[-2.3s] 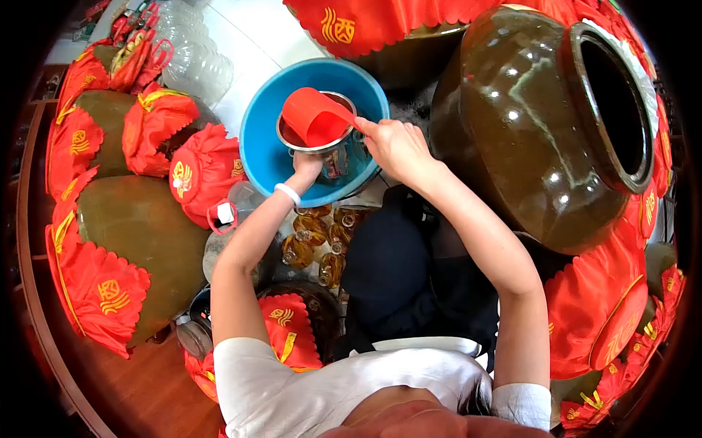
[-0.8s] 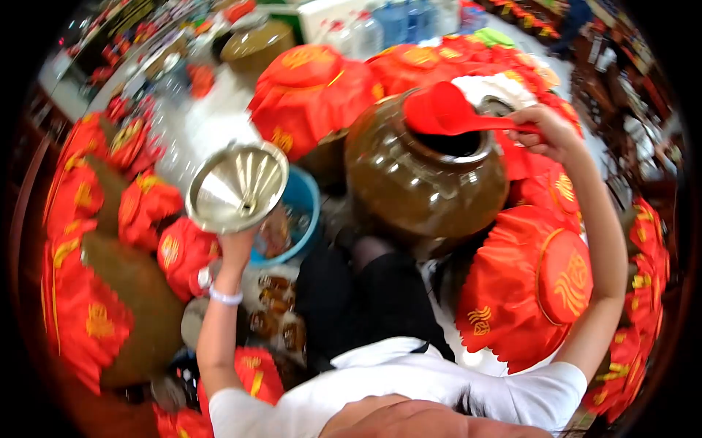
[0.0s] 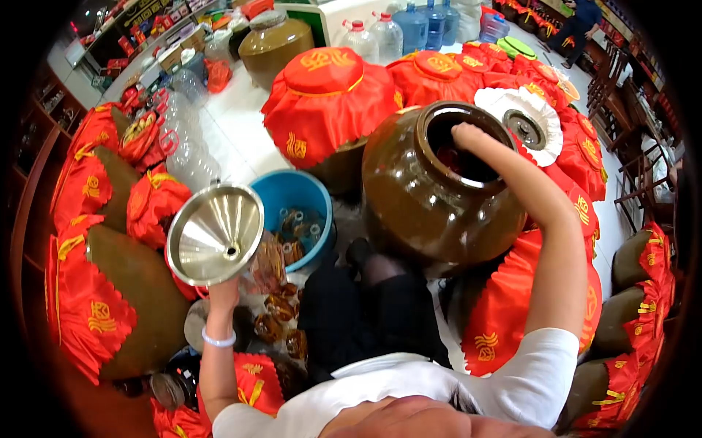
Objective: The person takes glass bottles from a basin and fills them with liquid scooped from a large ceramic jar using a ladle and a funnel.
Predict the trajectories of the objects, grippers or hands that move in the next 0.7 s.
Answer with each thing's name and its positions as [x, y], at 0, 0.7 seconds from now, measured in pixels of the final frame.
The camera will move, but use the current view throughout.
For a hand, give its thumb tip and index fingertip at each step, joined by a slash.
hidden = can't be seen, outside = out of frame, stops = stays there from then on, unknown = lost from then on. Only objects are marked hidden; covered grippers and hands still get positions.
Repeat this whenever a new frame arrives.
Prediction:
glass bottle with herbs: [263, 264] [274, 253]
left hand: [244, 264]/[231, 244] [253, 249]/[238, 231]
right hand: [456, 140]/[456, 137] [433, 153]/[436, 154]

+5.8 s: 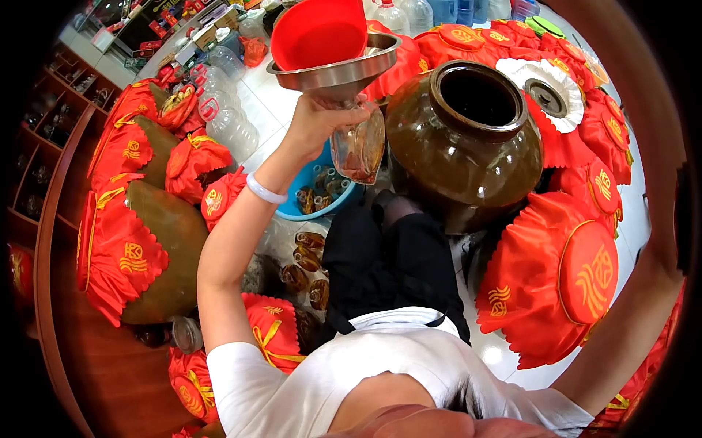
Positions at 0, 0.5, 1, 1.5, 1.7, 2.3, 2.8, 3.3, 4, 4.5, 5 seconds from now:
red plastic ladle: [319, 35] [313, 46] [326, 58] [329, 63] [324, 67] [325, 79] [331, 81] [331, 87] [337, 91] [342, 91] [346, 98]
steel funnel: [335, 74] [327, 83] [327, 93] [326, 98] [325, 100] [324, 109] [324, 111] [323, 115] [325, 122] [321, 123] [319, 128]
glass bottle with herbs: [358, 146] [356, 149] [355, 154] [355, 154] [353, 155] [351, 159] [352, 160] [353, 163] stops
left hand: [366, 114]/[362, 93] [359, 118]/[359, 99] [360, 125]/[356, 101] [358, 125]/[359, 107] [356, 125]/[359, 108] [355, 127]/[355, 105] [355, 129]/[358, 110] [356, 132]/[360, 112] [359, 134]/[357, 97] [364, 137]/[361, 105] [358, 140]/[356, 116]
right hand: outside outside outside/[375, 0] outside/[405, 12] outside/[410, 11] [379, 31]/[417, 37] [389, 34]/[420, 42] [396, 46]/[424, 52] [405, 84]/[417, 60] [412, 108]/[426, 88] [420, 128]/[431, 108]

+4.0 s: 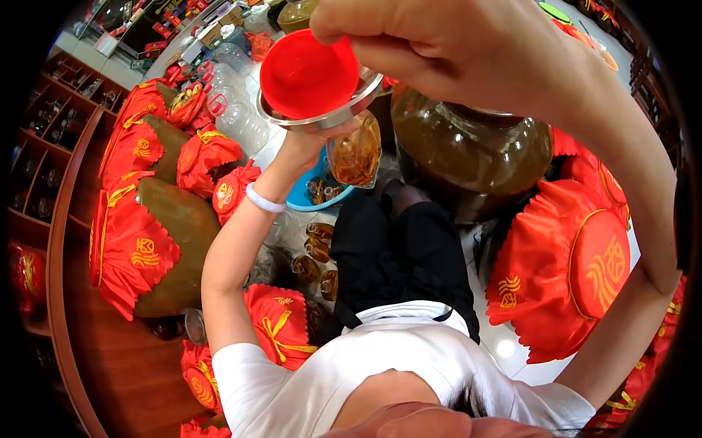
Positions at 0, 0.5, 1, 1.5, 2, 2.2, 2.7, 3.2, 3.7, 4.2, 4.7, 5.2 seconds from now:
red plastic ladle: [309, 74] [315, 74] [321, 80] [327, 80] [323, 79] [325, 79] [331, 78] [335, 72] [354, 76] [345, 82] [337, 88] [327, 95]
steel funnel: [322, 111] [319, 112] [317, 117] [316, 120] [318, 118] [317, 118] [326, 118] [328, 116] [334, 114] [339, 120] [327, 128] [325, 130]
glass bottle with herbs: [354, 151] [357, 153] [356, 153] [357, 154] [357, 152] [356, 151] [355, 153] [356, 156] [361, 160] [360, 165] [355, 166] [345, 168]
left hand: [357, 121]/[354, 84] [362, 124]/[358, 92] [356, 127]/[354, 103] [359, 130]/[346, 87] [360, 122]/[351, 88] [360, 128]/[348, 87] [359, 130]/[352, 94] [357, 135]/[347, 100] [364, 139]/[357, 106] [362, 147]/[357, 114] [356, 152]/[350, 121] [347, 151]/[335, 116]
right hand: [379, 61]/[387, 36] [390, 85]/[402, 63] [400, 105]/[410, 83] [406, 110]/[409, 88] [412, 108]/[408, 86] [412, 107]/[404, 85] [412, 71]/[415, 63] outside/[410, 9] [447, 36]/[460, 64] [449, 75]/[453, 85] [422, 72]/[430, 91] [382, 80]/[384, 101]

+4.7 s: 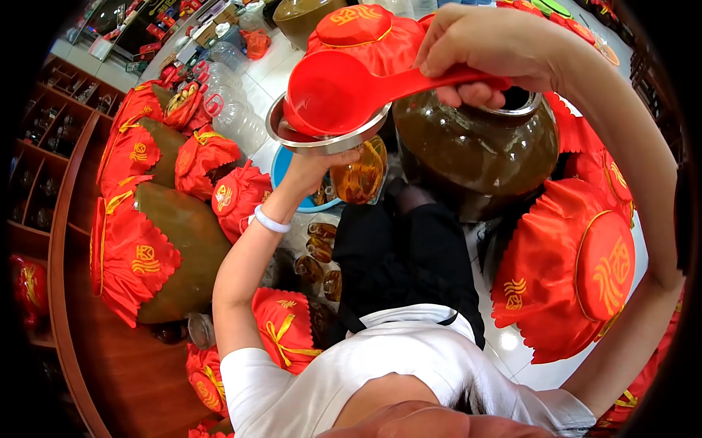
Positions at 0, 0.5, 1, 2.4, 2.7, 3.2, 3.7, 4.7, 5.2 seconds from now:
red plastic ladle: [338, 93] [326, 97] [308, 69] outside [538, 60] [548, 73] stops
steel funnel: [327, 131] [325, 133] [310, 101] [515, 4] [517, 73] [530, 88] [531, 87] [540, 93] [536, 93]
glass bottle with herbs: [358, 171] [346, 173] [323, 146] [386, 76] [326, 119] [321, 171] [335, 184] [337, 191] [333, 190]
left hand: [358, 156]/[351, 123] [348, 155]/[335, 118] [335, 129]/[323, 94] [400, 40]/[393, 37] [329, 96]/[327, 85] [328, 160]/[324, 152] [343, 181]/[339, 174] [353, 196]/[348, 186] [365, 178]/[357, 167]
right hand: [433, 74]/[443, 97] [386, 80]/[388, 103] [340, 66]/[343, 81] [557, 7]/[550, 15] [560, 82]/[552, 88] [562, 104]/[557, 109] stops

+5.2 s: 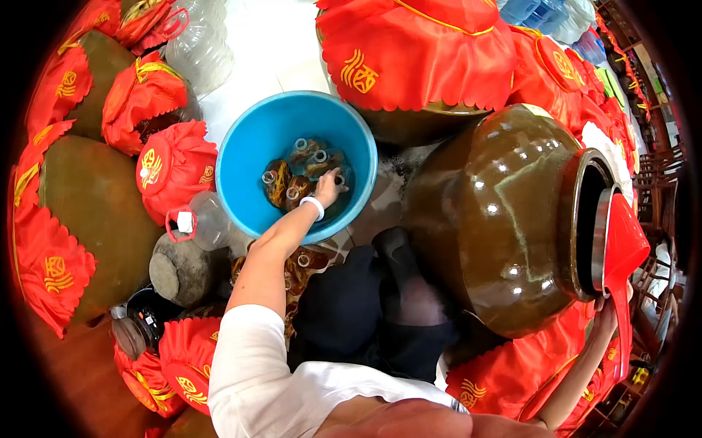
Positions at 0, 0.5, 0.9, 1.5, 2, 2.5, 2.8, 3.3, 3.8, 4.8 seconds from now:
red plastic ladle: [624, 243] [616, 243] [612, 238] [662, 238] hidden hidden [607, 361] hidden outside hidden
steel funnel: [602, 241] [593, 233] [592, 227] [645, 237] hidden [652, 336] [535, 365] [467, 277] [445, 301] [395, 298]
glass bottle with herbs: [339, 186] [332, 185] [301, 206] [474, 381] [557, 367] [523, 369] [475, 386] [432, 350] [428, 364] [404, 366]
left hand: [345, 190]/[338, 169] [330, 182]/[328, 172] [244, 176]/[250, 153] [503, 355]/[526, 317] [602, 343]/[609, 316] [574, 344]/[580, 314] [526, 357]/[543, 321] [457, 323]/[462, 298] [446, 334]/[456, 300] [418, 336]/[419, 309]
right hand: [621, 283]/[610, 277] [622, 274]/[609, 270] [618, 265]/[607, 268] [659, 266]/[648, 267] unknown

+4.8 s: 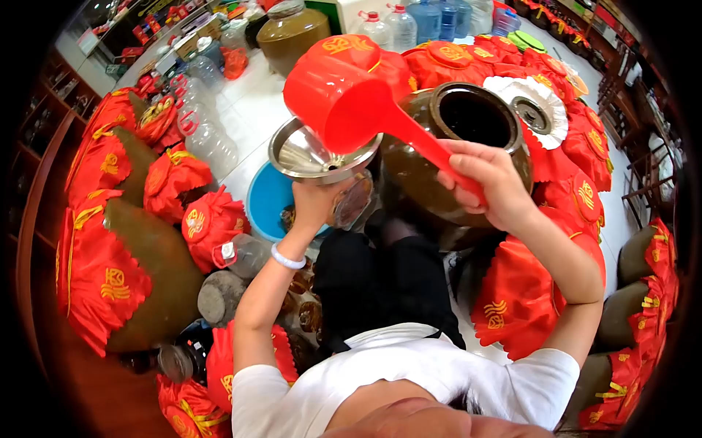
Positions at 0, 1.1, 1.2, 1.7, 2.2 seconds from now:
red plastic ladle: [340, 103] hidden hidden hidden [470, 123]
steel funnel: [321, 153] [312, 167] [309, 169] [313, 163] [357, 129]
glass bottle with herbs: [350, 200] [348, 198] [347, 199] [351, 200] [385, 189]
left hand: [349, 181]/[337, 161] [332, 200]/[328, 184] [330, 202]/[328, 189] [335, 195]/[329, 184] [380, 172]/[368, 149]
right hand: [458, 159]/[434, 144] [442, 134]/[442, 133] [438, 136]/[439, 136] [448, 121]/[448, 125] [498, 92]/[501, 95]

